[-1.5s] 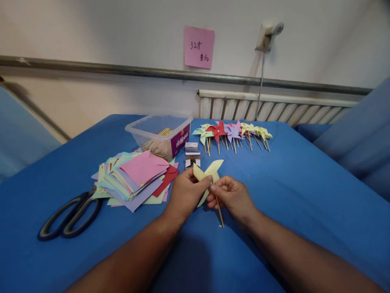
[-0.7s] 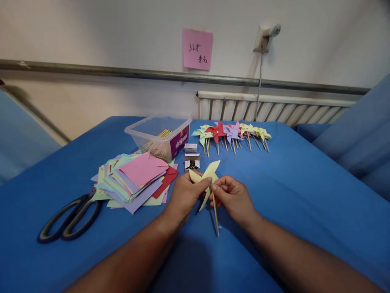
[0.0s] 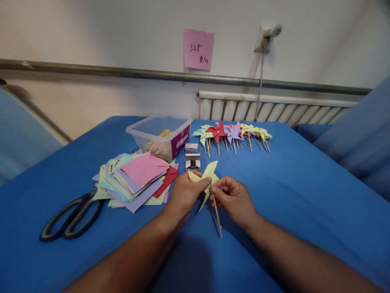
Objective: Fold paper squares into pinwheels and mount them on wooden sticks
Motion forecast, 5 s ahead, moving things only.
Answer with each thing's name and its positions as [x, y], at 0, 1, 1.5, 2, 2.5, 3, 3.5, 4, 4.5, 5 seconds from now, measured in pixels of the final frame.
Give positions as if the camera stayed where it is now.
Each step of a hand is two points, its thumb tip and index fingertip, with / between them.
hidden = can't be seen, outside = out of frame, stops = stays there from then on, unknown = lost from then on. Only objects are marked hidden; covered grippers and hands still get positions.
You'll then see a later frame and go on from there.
yellow paper pinwheel on wooden stick: [206, 180] [207, 174] [208, 173] [208, 173] [214, 181] [214, 182] [214, 180] [214, 180] [215, 180] [202, 168]
left hand: [214, 179]/[204, 179] [210, 174]/[203, 174] [210, 174]/[205, 175] [212, 176]/[205, 173] [220, 183]/[211, 179] [219, 185]/[211, 180] [219, 182]/[211, 180] [219, 183]/[211, 179] [215, 177]/[210, 180] [202, 168]/[198, 171]
right hand: [209, 186]/[214, 191] [207, 187]/[213, 195] [207, 186]/[217, 184] [206, 187]/[213, 186] [216, 181]/[218, 181] [216, 182]/[218, 184] [215, 181]/[219, 183] [215, 180]/[219, 184] [216, 180]/[221, 184] [214, 178]/[218, 181]

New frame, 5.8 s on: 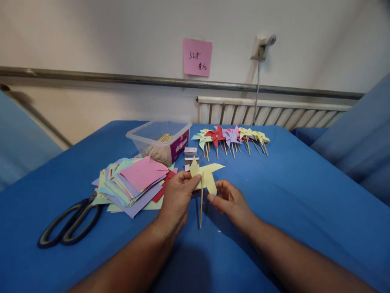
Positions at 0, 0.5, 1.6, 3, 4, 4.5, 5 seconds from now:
yellow paper pinwheel on wooden stick: [203, 173] [212, 181] [213, 182] [211, 183] [202, 172] [202, 171] [202, 166]
left hand: [204, 175]/[197, 180] [213, 183]/[205, 185] [217, 184]/[208, 183] [215, 183]/[206, 183] [203, 173]/[199, 172] [206, 175]/[199, 170] [197, 169]/[201, 167]
right hand: [206, 196]/[212, 191] [209, 189]/[213, 191] [213, 183]/[214, 197] [209, 190]/[211, 197] [199, 202]/[206, 205] [200, 200]/[208, 203] [205, 192]/[208, 198]

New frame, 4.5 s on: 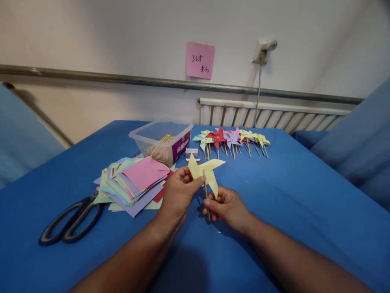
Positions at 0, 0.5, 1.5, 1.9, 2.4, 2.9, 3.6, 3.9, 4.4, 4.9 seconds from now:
yellow paper pinwheel on wooden stick: [204, 172] [204, 167] [202, 170] [202, 172] [207, 181] [209, 182] [208, 182] [207, 182] [208, 185] [207, 182]
left hand: [207, 176]/[201, 171] [199, 169]/[203, 168] unknown
right hand: [201, 200]/[209, 203] [206, 193]/[209, 199] [209, 196]/[203, 201] [207, 197]/[206, 192] [209, 195]/[214, 187] [212, 191]/[214, 190] [212, 195]/[216, 192] [209, 198]/[210, 194] [212, 193]/[213, 193] [206, 196]/[213, 180]

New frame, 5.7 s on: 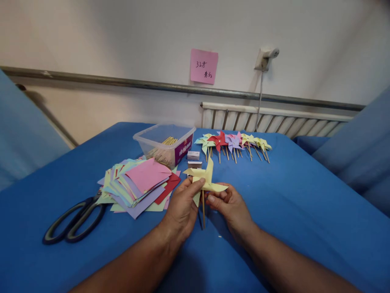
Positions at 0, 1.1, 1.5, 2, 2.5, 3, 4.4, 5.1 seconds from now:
yellow paper pinwheel on wooden stick: [204, 180] [220, 187] [221, 185] [221, 186] [228, 177] [222, 181] [221, 187] [220, 189]
left hand: [205, 177]/[205, 178] [220, 195]/[218, 190] [219, 192]/[215, 183] [216, 193]/[214, 185] [222, 197]/[218, 199] [218, 193]/[218, 196] [213, 181]/[219, 189] [216, 185]/[218, 189]

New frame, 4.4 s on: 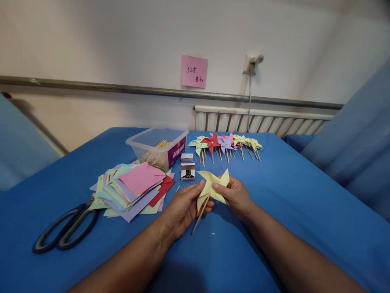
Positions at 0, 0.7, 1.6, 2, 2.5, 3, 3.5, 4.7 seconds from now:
yellow paper pinwheel on wooden stick: [213, 186] [212, 188] [217, 183] [216, 183] [214, 184] [217, 182] [218, 181] [213, 150]
left hand: [205, 181]/[211, 189] [208, 185]/[210, 189] [215, 193]/[210, 195] [215, 191]/[214, 194] [214, 191]/[212, 198] [213, 190]/[214, 197] [222, 204]/[216, 210] [207, 184]/[203, 184]
right hand: [213, 185]/[212, 183] [212, 187]/[213, 185] [216, 181]/[213, 179] [215, 182]/[215, 181] [211, 184]/[212, 183] [215, 181]/[214, 178] [218, 178]/[215, 177] [216, 175]/[219, 181]

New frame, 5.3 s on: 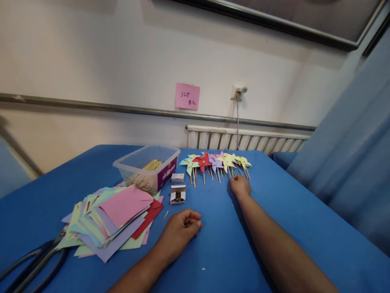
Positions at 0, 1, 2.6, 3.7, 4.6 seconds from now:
pink paper square: [126, 204] [126, 204] [139, 199] [170, 202] [186, 206]
left hand: [203, 223]/[202, 221] [202, 231]/[205, 227] [145, 211]/[137, 208] [162, 199]/[159, 202] [169, 197]/[187, 200]
right hand: [232, 178]/[231, 182] [212, 190]/[213, 192] [186, 226]/[184, 230] [186, 214]/[184, 211] [194, 206]/[198, 215]

